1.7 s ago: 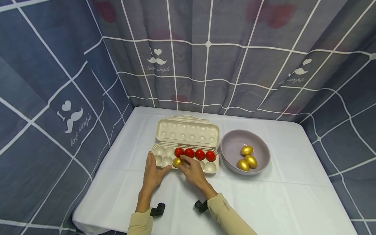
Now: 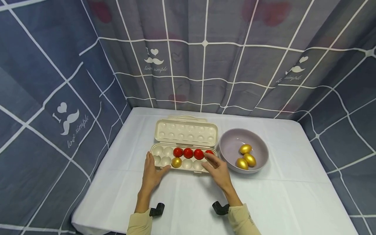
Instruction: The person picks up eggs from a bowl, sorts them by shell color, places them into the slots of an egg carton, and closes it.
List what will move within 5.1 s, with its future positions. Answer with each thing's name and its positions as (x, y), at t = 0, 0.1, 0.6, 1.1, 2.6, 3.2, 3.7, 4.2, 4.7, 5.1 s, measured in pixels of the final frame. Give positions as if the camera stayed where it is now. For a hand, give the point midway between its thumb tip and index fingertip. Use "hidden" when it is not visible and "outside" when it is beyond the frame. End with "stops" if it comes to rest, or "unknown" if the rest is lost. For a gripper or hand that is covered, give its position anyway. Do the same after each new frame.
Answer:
golden egg: (242, 164) (242, 164) hidden hidden (241, 164) (234, 160) (230, 157) (228, 155) stops
right hand: (202, 160) (205, 160) (222, 155) (236, 156) (240, 156) (234, 155) (228, 153) (226, 155) (228, 154) (229, 152)

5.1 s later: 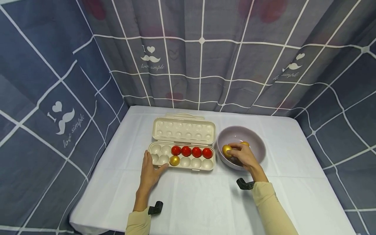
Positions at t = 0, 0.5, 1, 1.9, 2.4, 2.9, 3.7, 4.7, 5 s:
golden egg: (227, 151) (228, 149) (229, 148) (218, 151) (211, 153) (204, 155) (195, 160) (187, 161) (187, 161)
right hand: (227, 150) (228, 149) (230, 147) (218, 151) (212, 153) (204, 157) (193, 161) (185, 162) (184, 162)

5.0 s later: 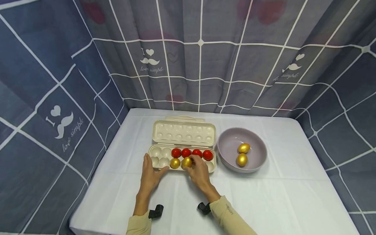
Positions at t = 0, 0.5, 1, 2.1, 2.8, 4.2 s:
right hand: (184, 164) (183, 163) (184, 164) (190, 163) (210, 159) (234, 161)

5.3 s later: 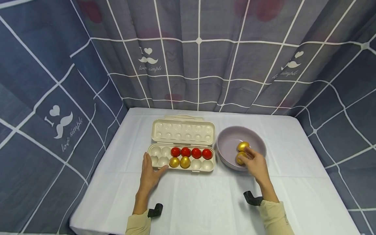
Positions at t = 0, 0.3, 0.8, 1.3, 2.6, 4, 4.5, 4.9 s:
golden egg: (241, 158) (241, 157) (238, 156) (234, 155) (230, 153) (230, 149) stops
right hand: (242, 152) (239, 153) (238, 151) (234, 151) (228, 155) (230, 151) stops

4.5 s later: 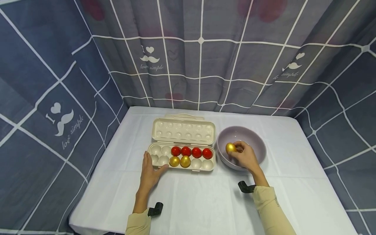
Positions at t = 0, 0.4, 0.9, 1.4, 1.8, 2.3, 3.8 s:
golden egg: (230, 149) (232, 148) (233, 146) (228, 146) (221, 149) (212, 154) (199, 160)
right hand: (231, 150) (231, 149) (233, 148) (228, 148) (222, 150) (212, 156) (197, 162)

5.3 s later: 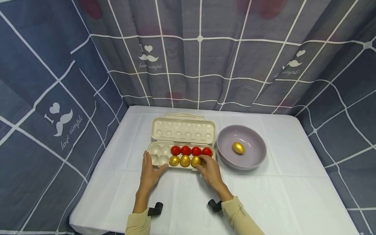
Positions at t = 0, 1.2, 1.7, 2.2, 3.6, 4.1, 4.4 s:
right hand: (196, 163) (197, 161) (200, 160) (206, 156) (228, 146) (233, 143) (240, 142)

